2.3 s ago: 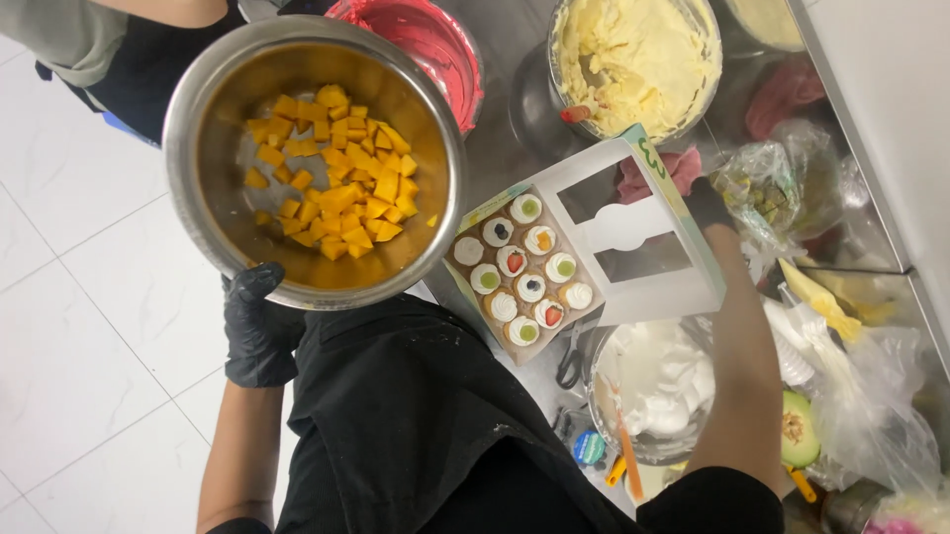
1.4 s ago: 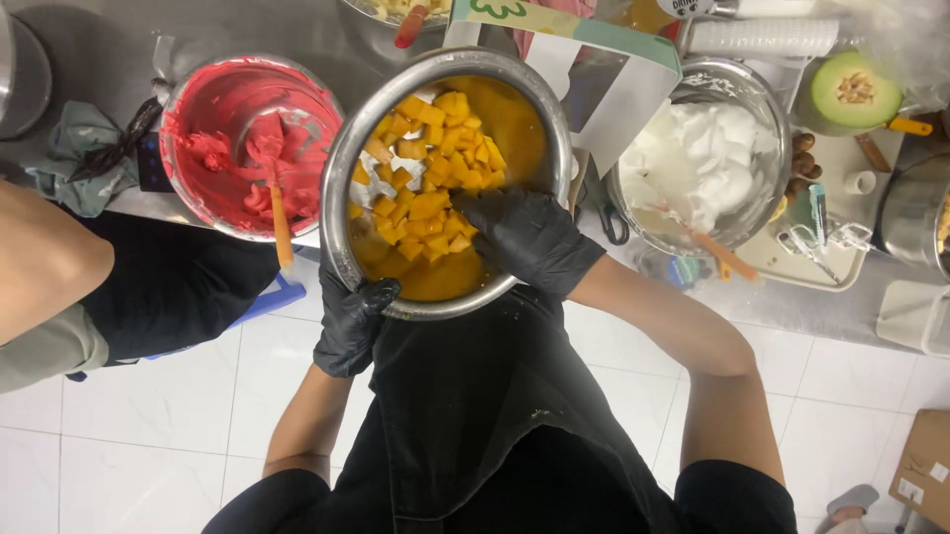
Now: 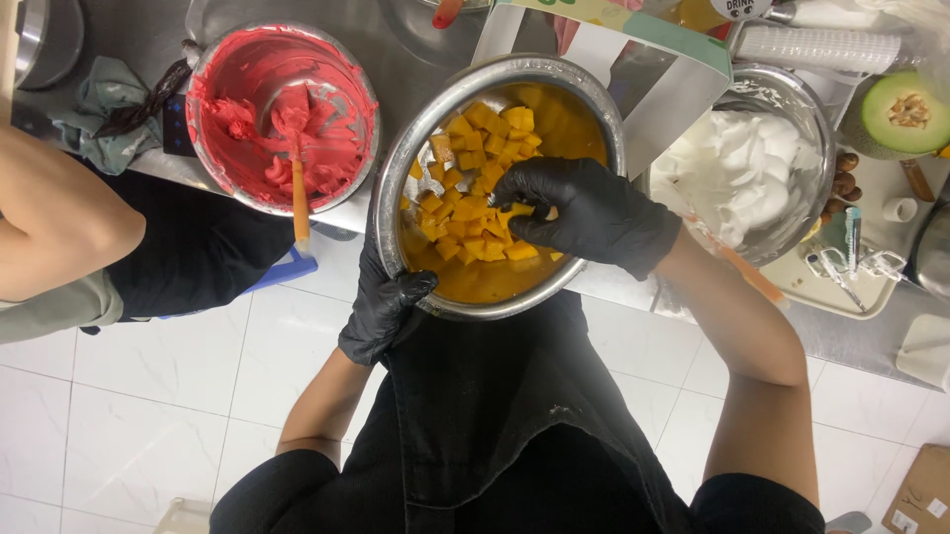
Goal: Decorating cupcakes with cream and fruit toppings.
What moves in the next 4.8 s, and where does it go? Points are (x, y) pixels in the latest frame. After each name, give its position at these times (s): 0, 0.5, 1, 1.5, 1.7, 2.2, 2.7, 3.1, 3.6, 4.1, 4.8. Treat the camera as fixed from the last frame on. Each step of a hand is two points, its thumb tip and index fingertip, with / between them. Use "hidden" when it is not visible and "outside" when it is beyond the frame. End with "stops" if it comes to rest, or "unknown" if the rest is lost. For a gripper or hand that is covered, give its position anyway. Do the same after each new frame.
steel bowl of diced mango: (499, 187) (510, 193) (514, 192) (510, 186) (508, 183) (499, 180) (327, 118) (330, 127) (338, 128) (335, 130) (385, 142)
mango piece: hidden hidden hidden hidden hidden (513, 182) (600, 176) (596, 168) (597, 173) (593, 172) (599, 158)
left hand: (431, 283)/(395, 188) (444, 285)/(406, 175) (454, 283)/(409, 181) (451, 278)/(403, 181) (451, 275)/(407, 181) (438, 276)/(402, 195) (285, 252)/(280, 243) (292, 256)/(281, 222) (302, 254)/(289, 206) (298, 258)/(283, 211) (338, 256)/(288, 196)
right hand: (515, 235)/(498, 205) (468, 196)/(457, 162) (464, 192)/(435, 162) (451, 191)/(435, 155) (450, 197)/(427, 163) (493, 210)/(489, 150) (590, 183)/(601, 149) (598, 178)/(604, 142) (597, 187)/(600, 149) (595, 183)/(598, 141) (580, 197)/(590, 161)

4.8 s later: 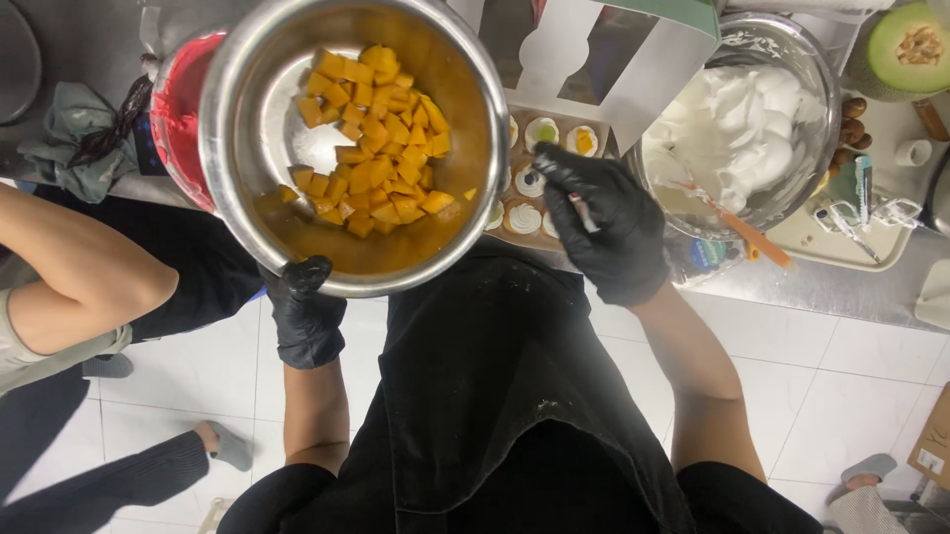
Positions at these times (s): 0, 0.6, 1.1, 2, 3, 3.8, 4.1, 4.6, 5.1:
steel bowl of diced mango: (355, 141) (467, 163) (482, 168) (396, 136) (335, 133) (339, 135) (336, 136) (415, 146) (475, 167)
mango piece: hidden hidden hidden (568, 191) (537, 201) (530, 206) (527, 206) hidden hidden
left hand: (321, 265)/(266, 208) (413, 274)/(359, 170) (427, 277)/(362, 168) (364, 257)/(324, 197) (314, 254)/(257, 210) (302, 248)/(267, 217) (314, 253)/(264, 218) (369, 268)/(308, 193) (422, 280)/(351, 165)
right hand: (557, 179)/(558, 141) (452, 185)/(443, 150) (450, 147)/(440, 111) (569, 219)/(567, 174) (535, 213)/(528, 193) (541, 211)/(532, 201) (537, 212)/(526, 201) (489, 239)/(476, 205) (424, 162)/(422, 107)

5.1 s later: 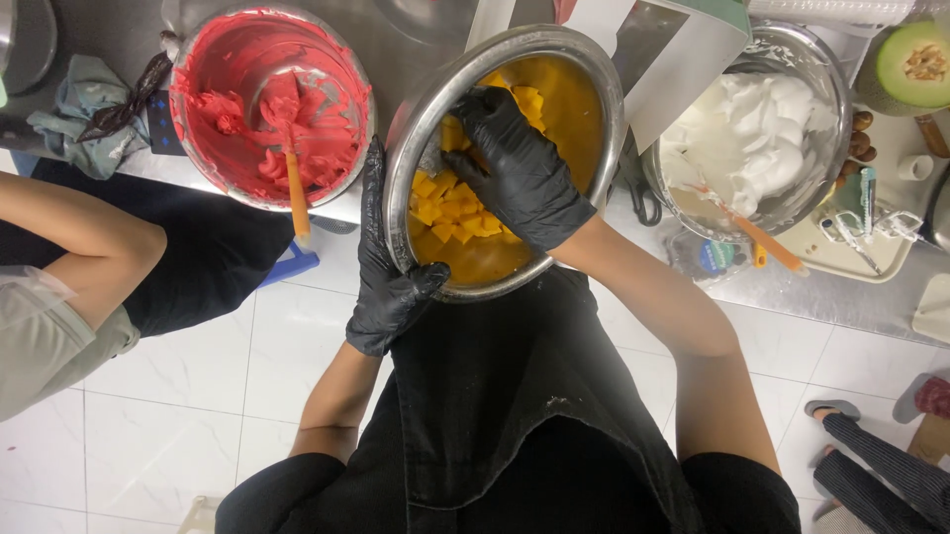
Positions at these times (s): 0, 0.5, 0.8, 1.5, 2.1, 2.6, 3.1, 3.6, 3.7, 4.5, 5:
steel bowl of diced mango: (503, 163) (511, 165) (513, 163) (496, 155) (233, 108) (236, 117) (252, 119) (249, 120) (253, 118) (612, 211) (884, 371)
mango piece: hidden hidden hidden (491, 147) (489, 192) (463, 189) hidden hidden hidden hidden (517, 221)
left hand: (447, 273)/(376, 156) (450, 270)/(387, 154) (454, 269)/(388, 154) (438, 263)/(375, 159) (254, 246)/(190, 220) (248, 249)/(202, 220) (267, 250)/(200, 217) (261, 261)/(231, 237) (262, 266)/(239, 246) (471, 264)/(450, 203) (638, 297)/(663, 251)
right hand: (449, 157)/(453, 101) (462, 169)/(456, 130) (465, 168)/(455, 128) (468, 167)/(466, 141) (474, 201)/(470, 180) (466, 195)/(453, 174) (459, 214)/(441, 190) (460, 208)/(442, 188) (460, 210)/(440, 188) (678, 262)/(678, 237) (819, 407)/(807, 399)

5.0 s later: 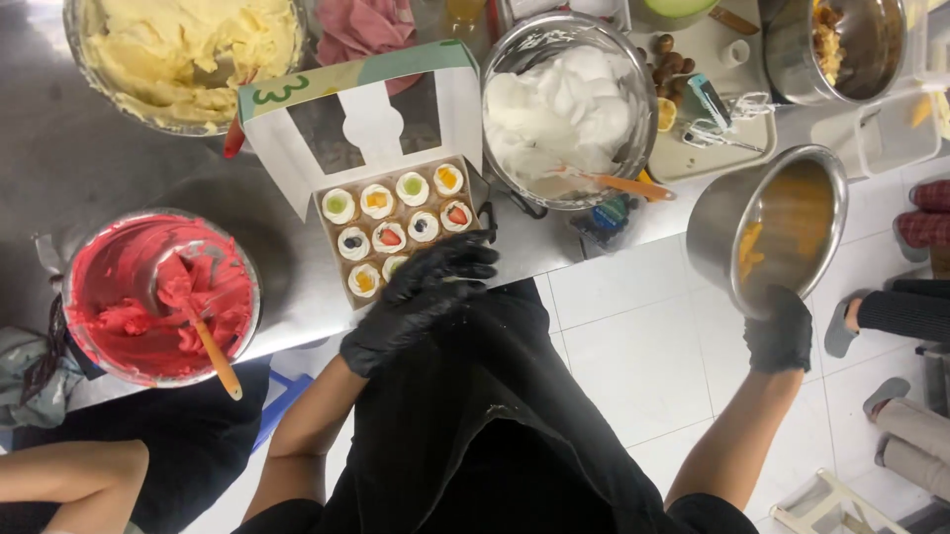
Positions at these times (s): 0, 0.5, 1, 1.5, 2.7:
steel bowl of diced mango: (772, 231) (741, 179) (727, 115) stops
open box of cupcakes: (382, 172) (382, 172) (382, 172) (382, 172) (394, 153)
left hand: (466, 294)/(479, 240) (340, 251)/(345, 219) (293, 237)/(251, 204) (210, 83)/(240, 46) (323, 229)/(323, 214)
right hand: (764, 285)/(753, 282) (723, 229)/(719, 229) (741, 202)/(735, 197) (726, 217)/(754, 191) (483, 187)/(484, 168)

